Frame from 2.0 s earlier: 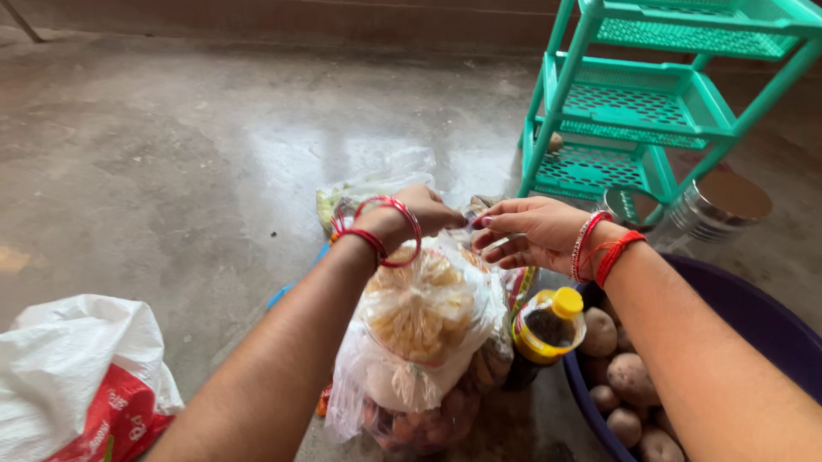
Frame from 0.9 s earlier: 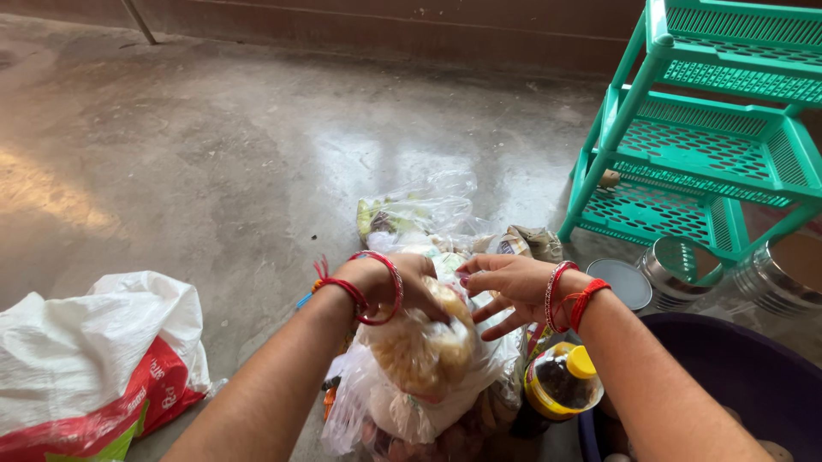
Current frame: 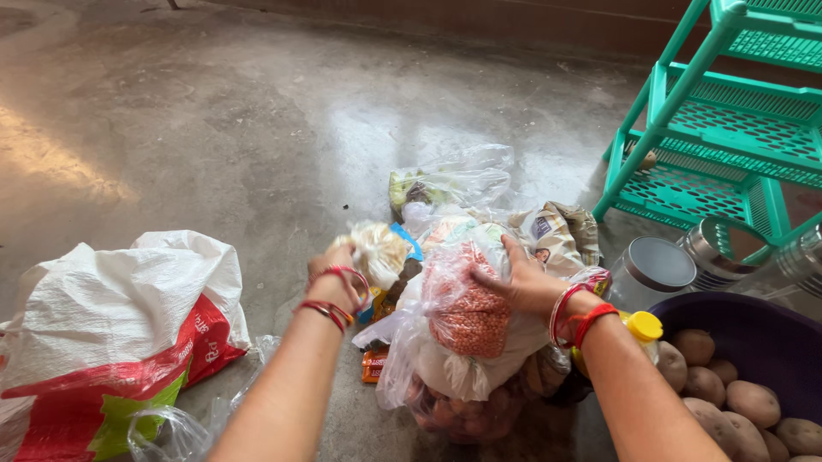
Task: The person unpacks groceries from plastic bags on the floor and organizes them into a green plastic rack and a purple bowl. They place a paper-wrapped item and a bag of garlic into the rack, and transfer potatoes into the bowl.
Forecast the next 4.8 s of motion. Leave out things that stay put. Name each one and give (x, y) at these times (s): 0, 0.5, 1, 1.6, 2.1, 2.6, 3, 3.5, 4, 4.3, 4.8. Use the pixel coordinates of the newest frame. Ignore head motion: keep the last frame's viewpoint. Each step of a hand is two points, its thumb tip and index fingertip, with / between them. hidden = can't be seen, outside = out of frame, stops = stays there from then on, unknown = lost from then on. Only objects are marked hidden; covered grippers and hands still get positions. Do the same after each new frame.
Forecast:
small clear bag of yellow snacks: (372, 254) hidden hidden (385, 281) stops
plastic bag bundle of red lentils and white grain: (460, 323) (448, 317) (375, 302) (356, 347) (332, 318) stops
clear plastic bag of garlic: hidden hidden hidden hidden hidden hidden (505, 236) (509, 223) (526, 204) (552, 199) (569, 191)
left hand: (354, 243)/(356, 250) (444, 259)/(433, 269) (362, 252)/(363, 262) (386, 276)/(368, 282) (514, 225)/(484, 192) (503, 225)/(473, 182) (503, 226)/(473, 186) (504, 228)/(478, 197) (510, 215)/(484, 196) (550, 192)/(499, 167) (571, 139)/(533, 135)
right hand: (467, 277)/(504, 232) (455, 267)/(494, 241) (387, 266)/(414, 243) (402, 259)/(397, 252) (522, 206)/(517, 203) (498, 206)/(534, 180) (502, 225)/(505, 226) (523, 197)/(520, 195) (547, 171)/(542, 168) (564, 136)/(559, 138) (570, 105)/(559, 104)

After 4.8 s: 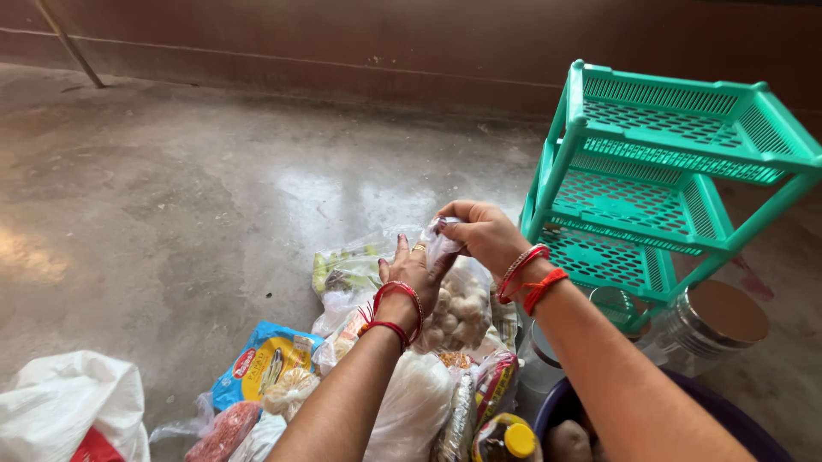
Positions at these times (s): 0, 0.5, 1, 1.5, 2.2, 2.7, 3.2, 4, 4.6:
clear plastic bag of garlic: (456, 305) (456, 331) (447, 317) (438, 319) (458, 308) (424, 323) (430, 329) (411, 312) (411, 312)
crumpled newspaper wrapping: (503, 323) (503, 323) (503, 323) (503, 323) (498, 330) (487, 328) (477, 313) (461, 277) (471, 264)
left hand: (453, 253)/(425, 243) (451, 264)/(440, 270) (432, 260)/(427, 269) (419, 257)/(426, 265) (425, 275)/(430, 283) (402, 293)/(404, 300) (417, 298)/(413, 305) (466, 267)/(422, 272) (433, 272)/(430, 252)
right hand: (444, 226)/(435, 224) (458, 245)/(450, 241) (473, 261)/(467, 256) (492, 296)/(490, 293) (502, 325)/(500, 326) (477, 344)/(481, 339) (490, 302)/(486, 299) (476, 293)/(465, 280) (476, 298)/(493, 274)

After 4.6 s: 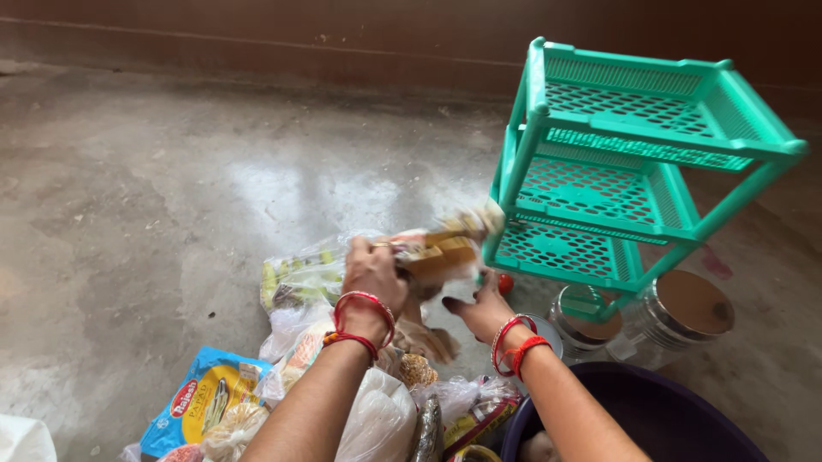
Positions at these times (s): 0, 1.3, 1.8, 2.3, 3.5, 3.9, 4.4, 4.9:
crumpled newspaper wrapping: (434, 263) (555, 249) (591, 237) (620, 214) (612, 192) (608, 183) (666, 178) (666, 178)
left hand: (392, 275)/(387, 252) (482, 212)/(433, 238) (487, 238)/(491, 213) (576, 214)/(551, 187) (557, 169)/(537, 173) (566, 180)/(513, 149) (681, 211)/(656, 208) (689, 248)/(676, 242)
right hand: (443, 298)/(460, 268) (618, 277)/(619, 229) (660, 271)/(673, 229) (670, 244)/(688, 210) (692, 208)/(703, 200) (605, 224)/(626, 189) (649, 241)/(672, 193) (669, 279)/(674, 231)

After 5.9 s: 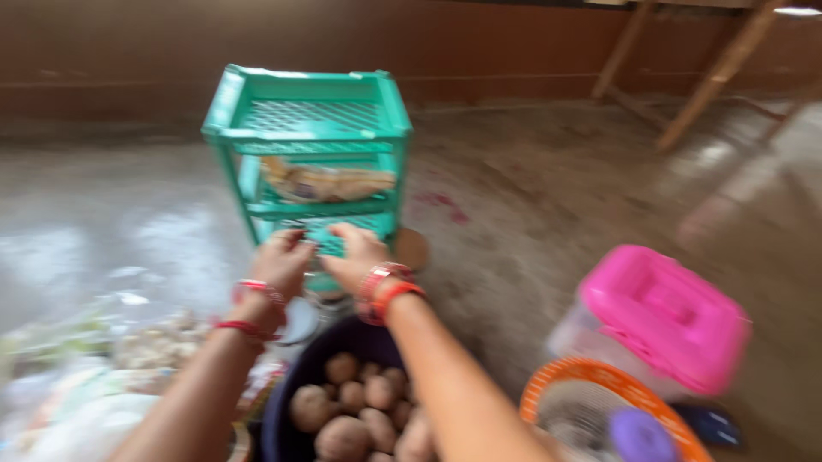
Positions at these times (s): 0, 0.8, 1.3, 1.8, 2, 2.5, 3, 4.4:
crumpled newspaper wrapping: (327, 182) (314, 177) (317, 182) (317, 181) (317, 183) (315, 186) (299, 198) (278, 222)
left hand: (311, 240)/(302, 229) (298, 214)/(297, 183) (309, 194)/(312, 170) (296, 202)/(297, 197) (295, 206)/(295, 204) (310, 218)/(289, 208) (265, 234)/(272, 223) (255, 217)/(243, 218)
right hand: (324, 257)/(333, 229) (341, 220)/(353, 182) (355, 205)/(354, 180) (356, 199)/(344, 194) (359, 200)/(351, 197) (340, 212)/(354, 211) (331, 237)/(337, 219) (308, 240)/(313, 216)

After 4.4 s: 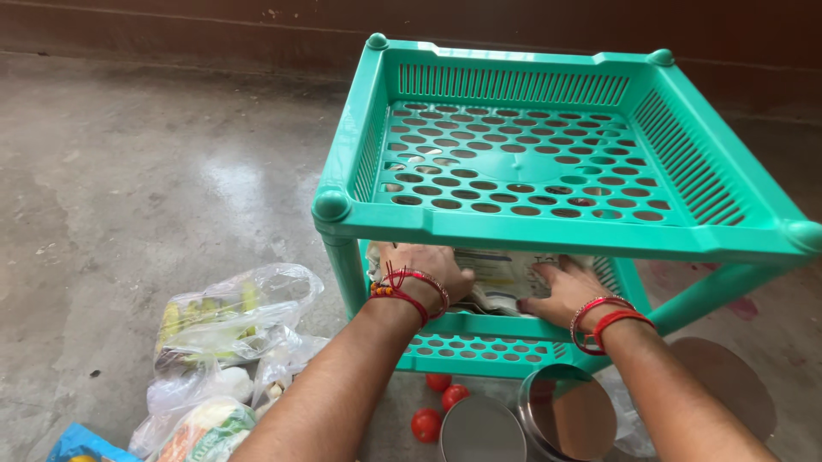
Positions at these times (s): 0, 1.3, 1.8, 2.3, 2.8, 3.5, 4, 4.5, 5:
left hand: (463, 267)/(443, 258) (416, 242)/(417, 248) (413, 258)/(416, 262) (403, 252)/(401, 244) (440, 258)/(444, 253) (442, 285)/(439, 279) (457, 249)/(433, 246) (469, 253)/(437, 239) (473, 261)/(451, 220)
right hand: (520, 307)/(533, 265) (523, 290)/(555, 260) (564, 286)/(560, 252) (582, 281)/(564, 266) (547, 284)/(557, 293) (512, 273)/(528, 212) (508, 296)/(525, 222) (510, 240)/(527, 229) (501, 253)/(527, 229)

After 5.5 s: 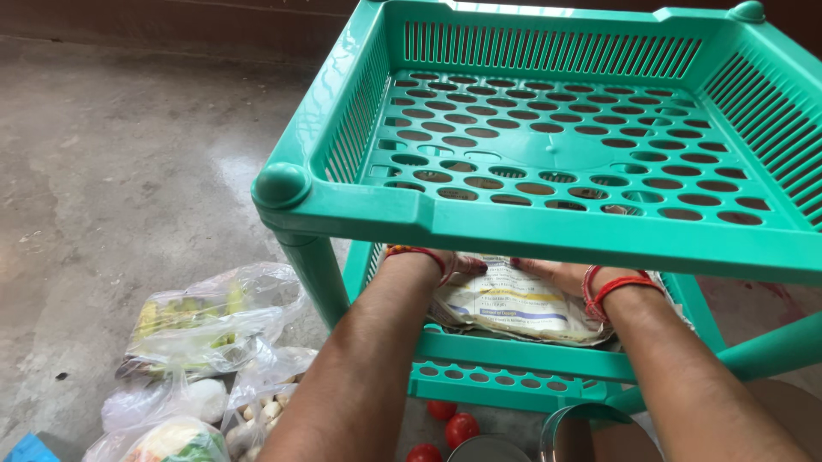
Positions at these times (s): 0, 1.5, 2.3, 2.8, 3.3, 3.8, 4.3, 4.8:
crumpled newspaper wrapping: (507, 293) (529, 287) (531, 291) (523, 290) stops
left hand: (489, 265)/(452, 233) (539, 341)/(486, 329) (509, 373)/(472, 322) (468, 340)/(459, 302) outside/(448, 381) outside outside outside
right hand: (517, 266)/(538, 229) (592, 313)/(607, 344) (623, 322)/(647, 351) (615, 368)/(634, 351) outside/(577, 394) outside outside outside

